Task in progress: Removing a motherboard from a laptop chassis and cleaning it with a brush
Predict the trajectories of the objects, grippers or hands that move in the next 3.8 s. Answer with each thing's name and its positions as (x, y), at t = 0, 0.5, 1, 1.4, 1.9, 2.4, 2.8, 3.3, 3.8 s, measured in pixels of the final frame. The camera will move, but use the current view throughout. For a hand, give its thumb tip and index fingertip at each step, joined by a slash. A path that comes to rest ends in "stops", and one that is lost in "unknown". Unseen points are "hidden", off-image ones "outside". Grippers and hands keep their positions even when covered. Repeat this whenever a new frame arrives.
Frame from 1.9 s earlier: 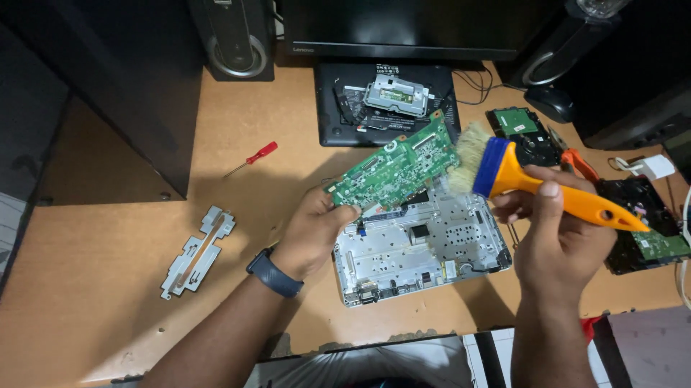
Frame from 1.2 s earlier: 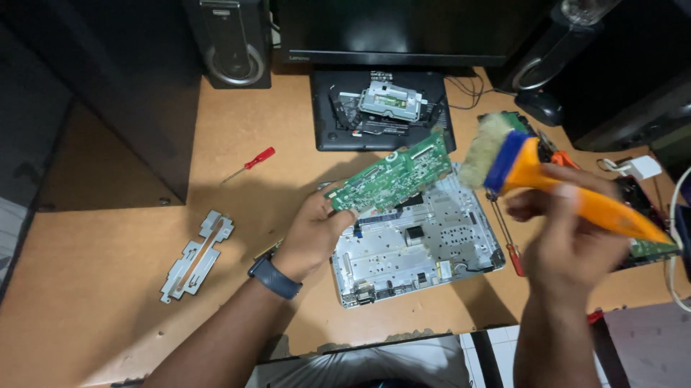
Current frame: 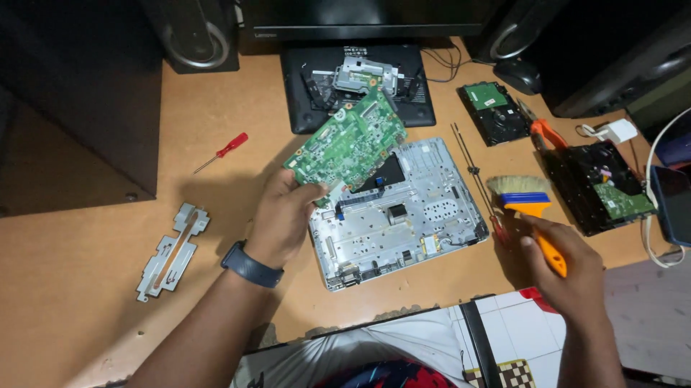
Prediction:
green laptop motherboard: (348, 145) (334, 134) (337, 135) (350, 131) (312, 109) (328, 119) (341, 123) (342, 127) (345, 134)
left hand: (325, 184)/(297, 191) (317, 176)/(320, 165) (319, 175)/(316, 174) (327, 176)/(317, 170) (293, 164)/(284, 170) (307, 163)/(314, 161) (319, 166)/(322, 147) (314, 169)/(317, 144) (314, 175)/(318, 153)
right hand: (528, 241)/(526, 220) (510, 272)/(520, 227) (537, 263)/(525, 233) (540, 247)/(529, 226) (497, 255)/(496, 220) (457, 244)/(471, 203) (495, 213)/(501, 169) (454, 118)/(449, 120) (434, 137)/(431, 137)

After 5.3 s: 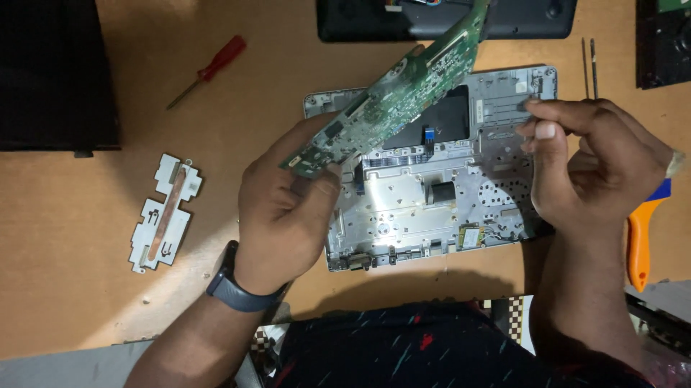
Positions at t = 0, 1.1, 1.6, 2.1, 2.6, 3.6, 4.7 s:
green laptop motherboard: (391, 105) (397, 103) (397, 102) (399, 102) (404, 108) (441, 159) (439, 157)
left hand: (332, 170)/(340, 120) (333, 172)/(344, 124) (333, 171)/(344, 125) (333, 174)/(347, 125) (334, 174)/(356, 129) (370, 186)/(342, 184) (370, 178)/(358, 174)
right hand: (541, 119)/(535, 106) (537, 117)/(532, 106) (537, 115)/(532, 104) (537, 116)/(532, 106) (535, 117)/(530, 105) (517, 163)/(533, 173) (494, 161)/(528, 150)

